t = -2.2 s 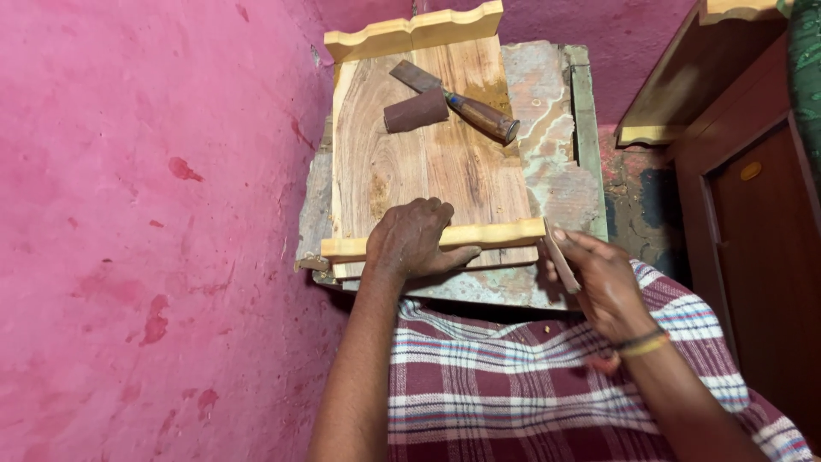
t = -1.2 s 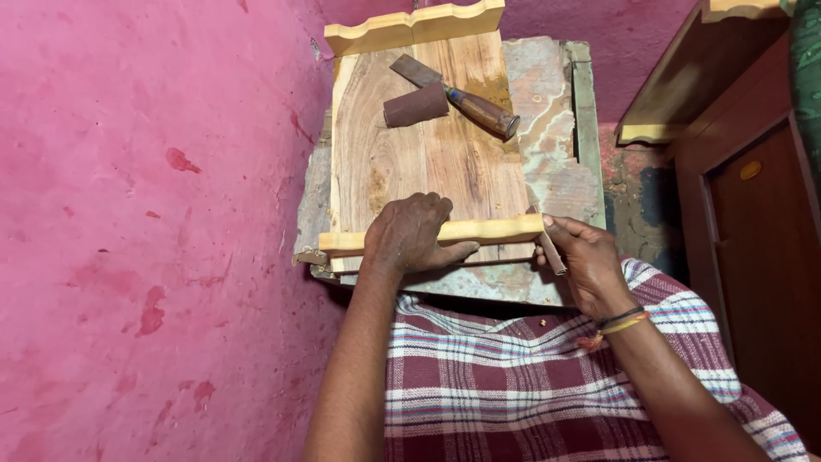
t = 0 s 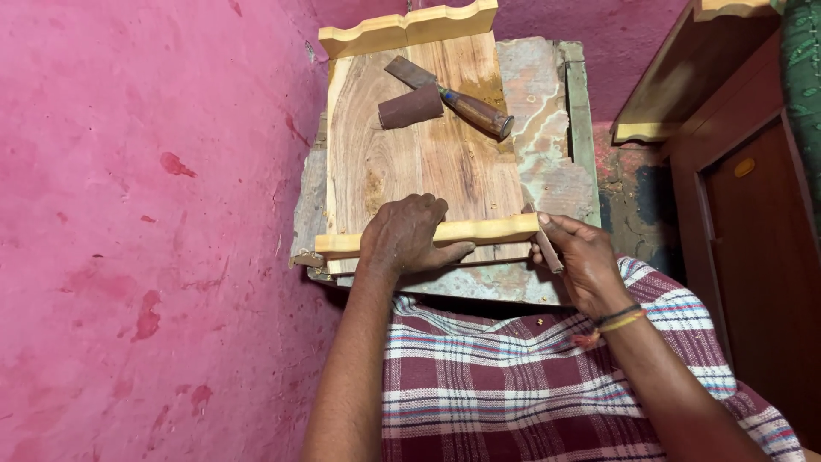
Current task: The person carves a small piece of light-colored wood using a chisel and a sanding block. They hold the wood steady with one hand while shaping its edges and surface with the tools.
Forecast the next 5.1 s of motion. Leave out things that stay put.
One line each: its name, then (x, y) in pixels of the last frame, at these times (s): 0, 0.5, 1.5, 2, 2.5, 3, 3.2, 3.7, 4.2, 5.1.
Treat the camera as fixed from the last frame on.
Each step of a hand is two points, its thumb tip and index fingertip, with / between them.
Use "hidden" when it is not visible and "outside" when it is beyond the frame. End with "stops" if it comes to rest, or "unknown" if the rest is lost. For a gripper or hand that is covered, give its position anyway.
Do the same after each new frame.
right hand: (543, 219)/(531, 219) (540, 214)/(529, 214) (552, 225)/(540, 228) (556, 232)/(543, 235) (556, 229)/(542, 228) (546, 219)/(534, 221) (556, 232)/(544, 233) (555, 229)/(544, 228) (551, 218)/(539, 219) (552, 219)/(540, 219)

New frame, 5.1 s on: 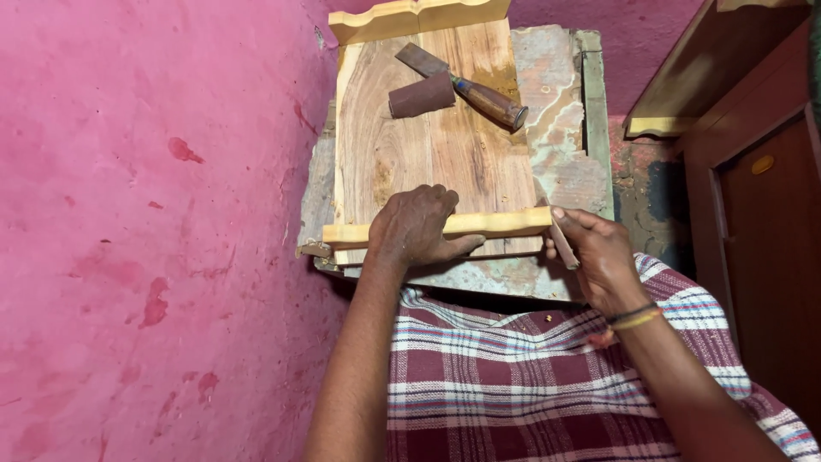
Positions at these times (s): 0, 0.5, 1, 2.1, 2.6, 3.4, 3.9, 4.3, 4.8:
flat brown sanding block: (562, 241) (583, 200) (577, 196) (570, 199) (552, 218) (549, 215) (553, 219) (555, 218) (548, 213)
left hand: (480, 242)/(443, 216) (494, 238)/(454, 211) (537, 217)/(512, 212) (531, 234)/(515, 203) (502, 240)/(473, 211) (498, 252)/(477, 212) stops
right hand: (560, 215)/(548, 215) (593, 182)/(579, 176) (587, 178)/(569, 173) (577, 180)/(558, 183) (563, 213)/(543, 209) (560, 216)/(543, 207) (568, 220)/(547, 214) (573, 220)/(553, 212) (565, 213)/(547, 201)

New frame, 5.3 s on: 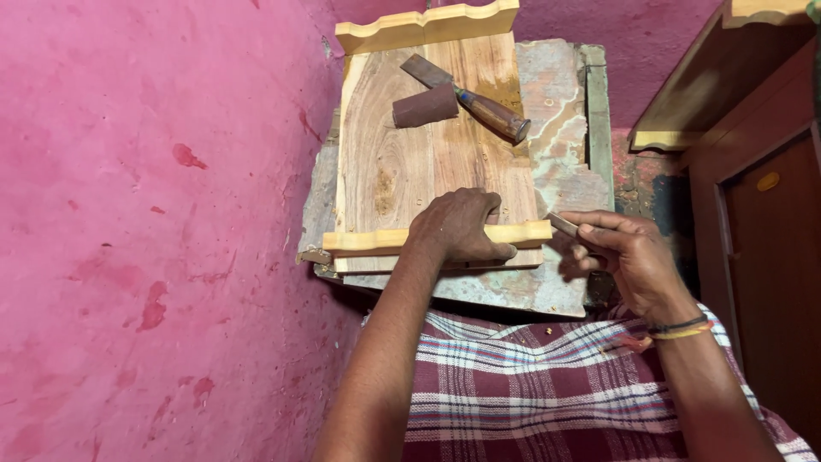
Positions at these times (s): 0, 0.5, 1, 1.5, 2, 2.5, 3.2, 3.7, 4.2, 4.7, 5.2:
flat brown sanding block: (567, 228) (562, 222) (570, 225) (565, 224) (565, 224) (564, 227) (557, 222) (550, 223) (554, 233) (539, 226) (562, 202)
right hand: (587, 229)/(564, 216) (579, 224)/(560, 214) (586, 227)/(567, 216) (585, 226)/(565, 214) (585, 226)/(564, 215) (584, 228)/(564, 216) (577, 226)/(557, 215) (566, 225)/(546, 219) (574, 232)/(554, 225) (555, 225)/(539, 219) (585, 208)/(570, 195)

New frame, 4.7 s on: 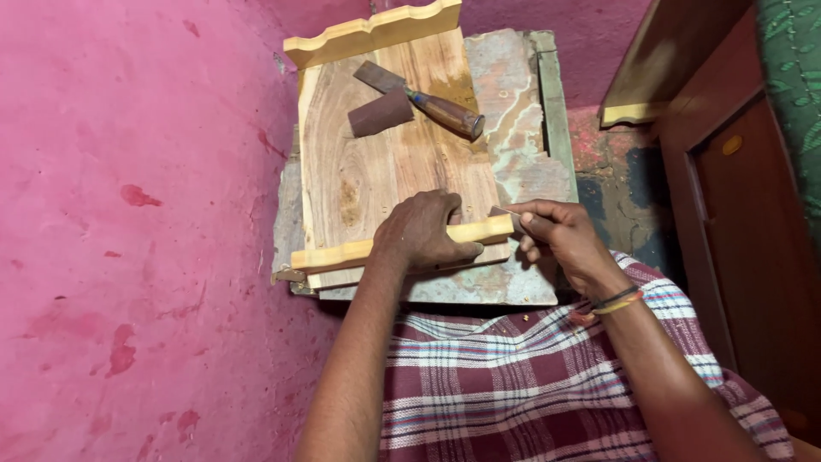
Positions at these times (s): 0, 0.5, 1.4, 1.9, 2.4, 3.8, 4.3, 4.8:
flat brown sanding block: (513, 218) (532, 192) (529, 201) (554, 212) stops
wooden-handled chisel: (418, 99) (418, 99) (418, 99) (418, 102) (447, 85) (586, 170) (628, 174) (629, 157)
left hand: (475, 257)/(447, 229) (476, 256)/(447, 229) (468, 250)/(449, 219) (475, 252)/(454, 219) (477, 254)/(453, 222) (449, 297)/(466, 280) (589, 350)/(573, 322) (529, 304)/(482, 230)
right hand: (523, 217)/(508, 213) (548, 198)/(533, 186) (530, 219)/(532, 203) (434, 123)/(446, 90) (451, 105)/(462, 95) (805, 41)/outside (601, 184)/(586, 161) (657, 141)/(606, 179)

